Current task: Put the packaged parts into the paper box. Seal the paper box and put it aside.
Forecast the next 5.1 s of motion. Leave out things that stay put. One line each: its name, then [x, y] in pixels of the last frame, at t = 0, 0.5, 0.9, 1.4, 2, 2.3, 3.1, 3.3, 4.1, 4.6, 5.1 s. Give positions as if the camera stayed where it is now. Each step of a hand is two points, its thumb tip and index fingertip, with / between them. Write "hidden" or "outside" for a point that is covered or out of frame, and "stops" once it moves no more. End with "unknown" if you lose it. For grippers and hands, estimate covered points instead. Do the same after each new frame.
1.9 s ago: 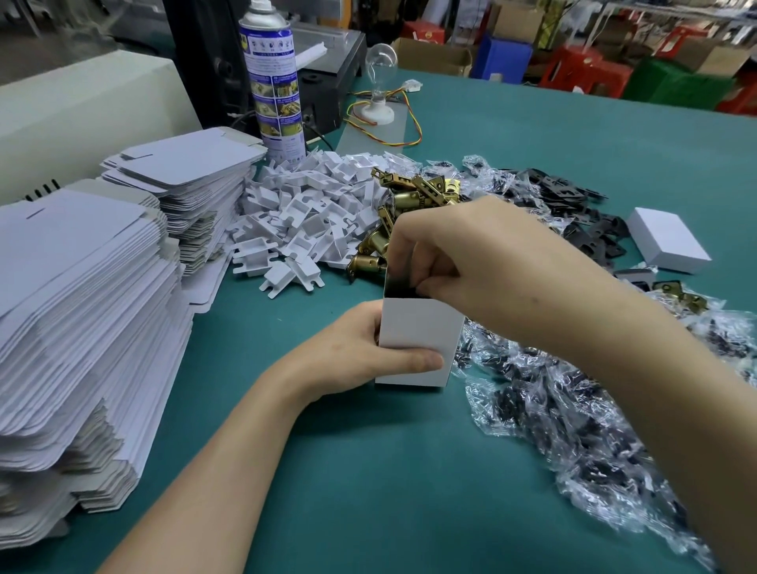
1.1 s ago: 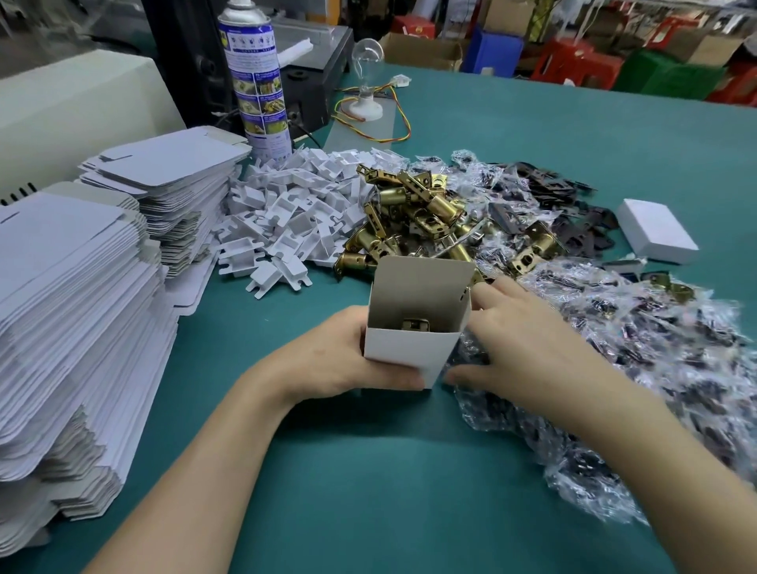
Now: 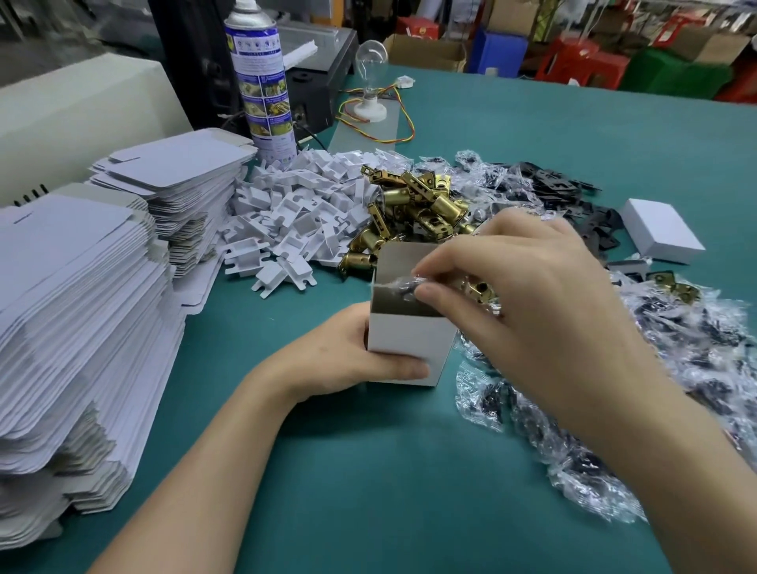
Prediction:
small clear bag of dark parts: [402, 288] [386, 286] hidden hidden hidden hidden hidden hidden hidden hidden hidden
left hand: [422, 370]/[432, 334] [422, 363]/[425, 341] [422, 372]/[418, 350] [397, 279]/[425, 275] [403, 295]/[429, 267] [424, 294]/[420, 258] [430, 310]/[424, 296] [425, 317]/[425, 301] [405, 306]/[425, 291] [412, 315]/[425, 294] [394, 317]/[424, 303]
right hand: [425, 283]/[428, 278] [406, 281]/[390, 272] [407, 306]/[390, 326] [466, 279]/[460, 264] [436, 310]/[417, 273] [436, 313]/[418, 280] [442, 310]/[448, 304] [448, 313]/[450, 313] [450, 310]/[436, 289] [455, 318]/[433, 300] [453, 319]/[431, 303]

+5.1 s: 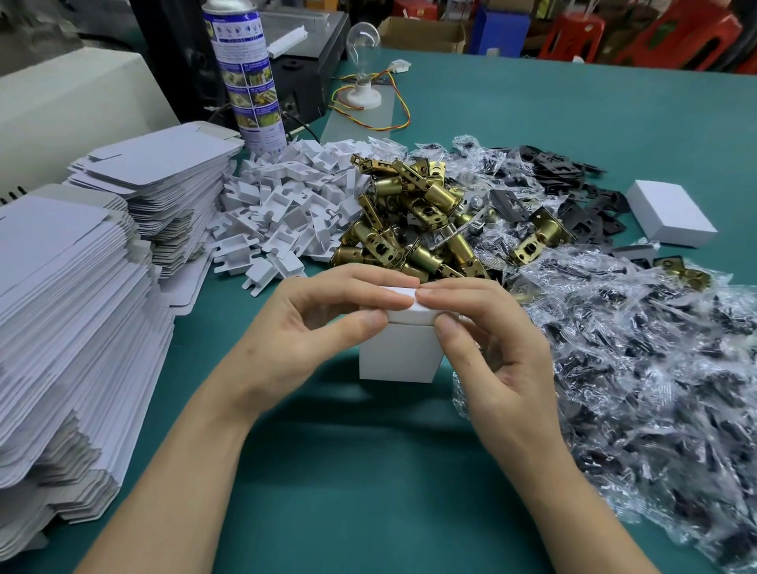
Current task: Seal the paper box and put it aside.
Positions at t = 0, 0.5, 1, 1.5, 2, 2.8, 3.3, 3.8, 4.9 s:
white paper box: [403, 336] [402, 335] [404, 332] [403, 313] [588, 174] [680, 199] [677, 193] [664, 191] [678, 194]
white folding cardboard box: [161, 149] [161, 149] [161, 149] [161, 149] [161, 149] [161, 149] [161, 149] [161, 149] [129, 159]
left hand: [382, 315]/[412, 300] [388, 328]/[409, 306] [396, 333]/[409, 261] [383, 308]/[391, 279] [419, 319]/[411, 259] [421, 309]/[426, 268] [419, 317]/[429, 274] [423, 315]/[430, 273] [235, 155]/[228, 127]
right hand: [445, 315]/[421, 299] [423, 324]/[418, 312] [403, 338]/[436, 276] [388, 364]/[419, 282] [572, 202]/[573, 183] [705, 198]/[707, 217] [651, 220]/[707, 197] [629, 215]/[691, 191] [412, 296]/[417, 314]

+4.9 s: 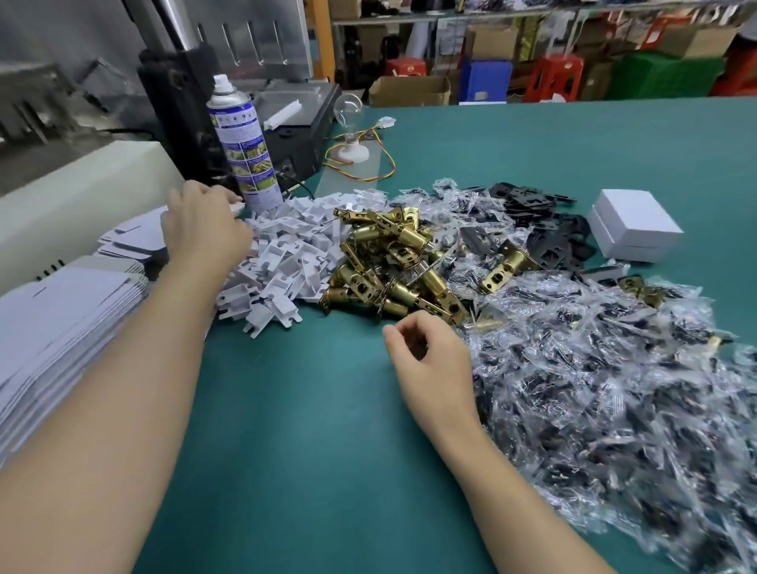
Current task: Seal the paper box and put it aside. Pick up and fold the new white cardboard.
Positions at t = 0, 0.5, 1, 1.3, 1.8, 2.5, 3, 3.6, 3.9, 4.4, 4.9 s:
white folding cardboard box: [147, 228] [216, 208] [256, 146] [422, 295] [368, 358] [378, 401] [378, 359] [374, 363] [372, 361] [359, 355] [388, 334]
left hand: [233, 218]/[228, 196] [184, 228]/[207, 207] [227, 169]/[238, 149] [380, 311]/[374, 275] [348, 298]/[375, 288] [359, 320]/[337, 334] [347, 298]/[371, 308] [366, 314]/[379, 290] [376, 323]/[386, 290] [345, 306]/[368, 302] [376, 334]/[383, 332]
right hand: [387, 329]/[391, 345] [370, 340]/[377, 353] [351, 342]/[360, 323] [441, 291]/[433, 271] [379, 328]/[368, 317] [349, 374]/[337, 336] [374, 328]/[357, 314] [375, 325]/[383, 296] [395, 322]/[378, 296] [384, 320]/[358, 320] [412, 312]/[411, 305]

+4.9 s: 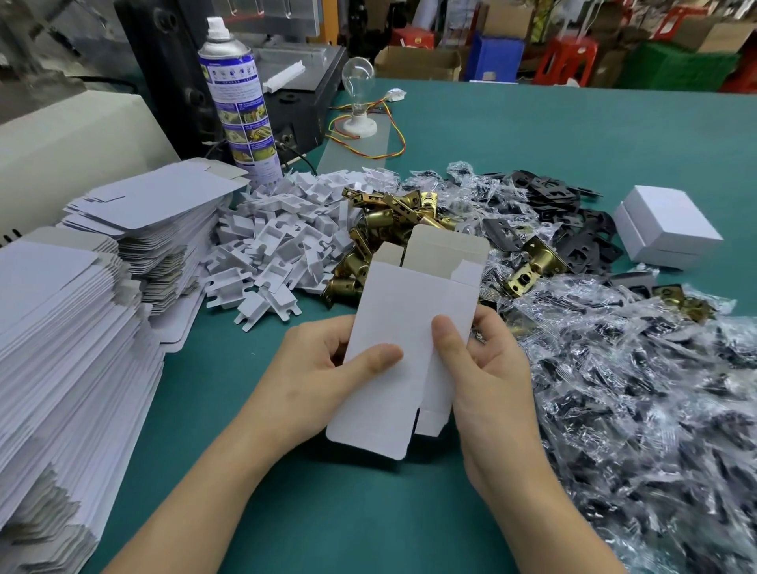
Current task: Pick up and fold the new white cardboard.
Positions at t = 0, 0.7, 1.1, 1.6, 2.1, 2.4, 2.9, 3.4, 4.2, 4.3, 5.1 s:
white folding cardboard box: [406, 340] [387, 372] [402, 363] [393, 392] [381, 408] [367, 384] [378, 397] [377, 386] [372, 387] [373, 387] [381, 389]
left hand: [396, 342]/[400, 337] [360, 309]/[365, 260] [378, 326]/[373, 266] [370, 311]/[385, 314] [379, 320]/[397, 324] [365, 314]/[385, 303] [383, 330]/[394, 333] [430, 410]/[392, 332] [434, 400]/[390, 294] [429, 400]/[392, 292] [433, 400]/[405, 290]
right hand: [438, 319]/[434, 309] [424, 323]/[399, 302] [440, 319]/[442, 282] [427, 323]/[423, 327] [447, 310]/[428, 291] [418, 334]/[421, 297] [415, 364]/[414, 331] [419, 341]/[401, 299] [399, 344]/[391, 318] [399, 346]/[393, 315] [415, 343]/[391, 304]

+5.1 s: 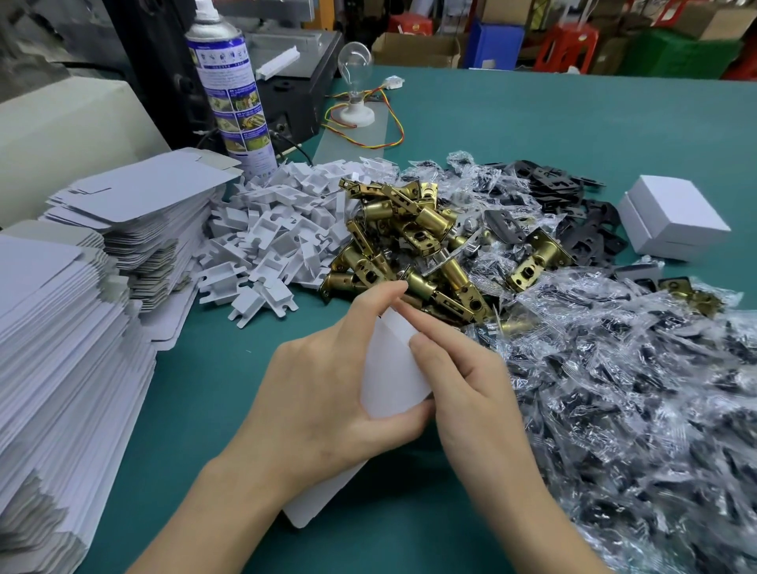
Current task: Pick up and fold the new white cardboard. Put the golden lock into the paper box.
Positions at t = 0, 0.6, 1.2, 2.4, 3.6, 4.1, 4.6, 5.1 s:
white folding cardboard box: [381, 388] [373, 392] [358, 411] [378, 307] [382, 343] stops
golden lock latch: [435, 296] [435, 296] [435, 296] [435, 296] [448, 297] [456, 257] [460, 208] [405, 321]
left hand: [435, 400]/[405, 285] [417, 400]/[408, 295] [404, 361]/[404, 301] [324, 287]/[345, 298] [375, 369]/[373, 339] [373, 370]/[371, 342] [376, 365]/[377, 329] [381, 371]/[374, 341]
right hand: [416, 340]/[390, 300] [393, 360]/[373, 300] [411, 334]/[403, 333] [392, 352]/[401, 314] [447, 287]/[467, 285] [471, 240]/[469, 226] [547, 137]/[546, 105] [386, 303]/[391, 281]

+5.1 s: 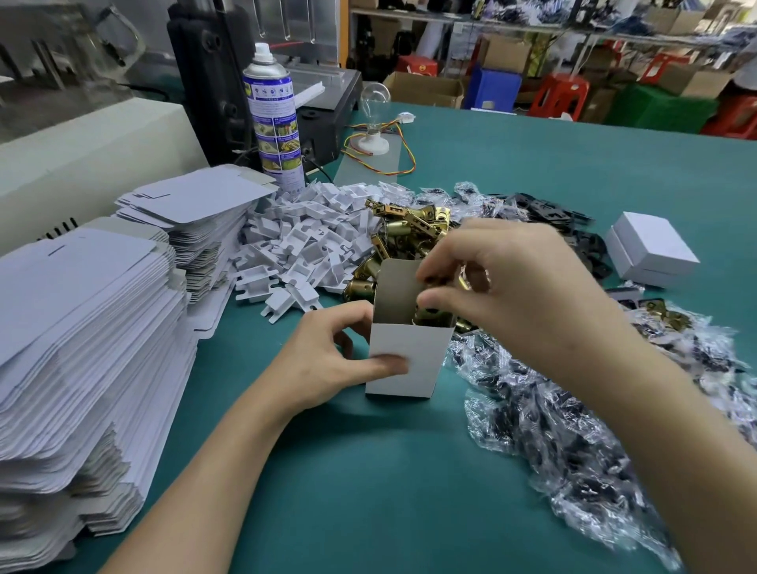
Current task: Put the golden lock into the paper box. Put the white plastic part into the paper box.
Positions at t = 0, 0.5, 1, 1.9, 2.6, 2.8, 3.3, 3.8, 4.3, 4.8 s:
golden lock latch: [432, 312] [420, 326] stops
white plastic part: hidden hidden hidden [293, 291] [405, 289] [409, 308] [389, 317] hidden hidden hidden
left hand: [404, 358]/[396, 337] [405, 363]/[393, 339] [293, 297]/[286, 271] [292, 293]/[309, 294] [392, 280]/[401, 272] [396, 299]/[399, 294] [380, 319]/[404, 313] [400, 317]/[386, 278] [399, 333]/[407, 312] [404, 350]/[403, 325]
right hand: [417, 298]/[422, 279] [423, 296]/[429, 258] [401, 372]/[430, 303] [412, 361]/[434, 309] [428, 352]/[427, 317] [428, 351]/[428, 317] [424, 354]/[426, 317] [430, 353]/[448, 304] [445, 343]/[434, 316] [494, 297]/[484, 266]

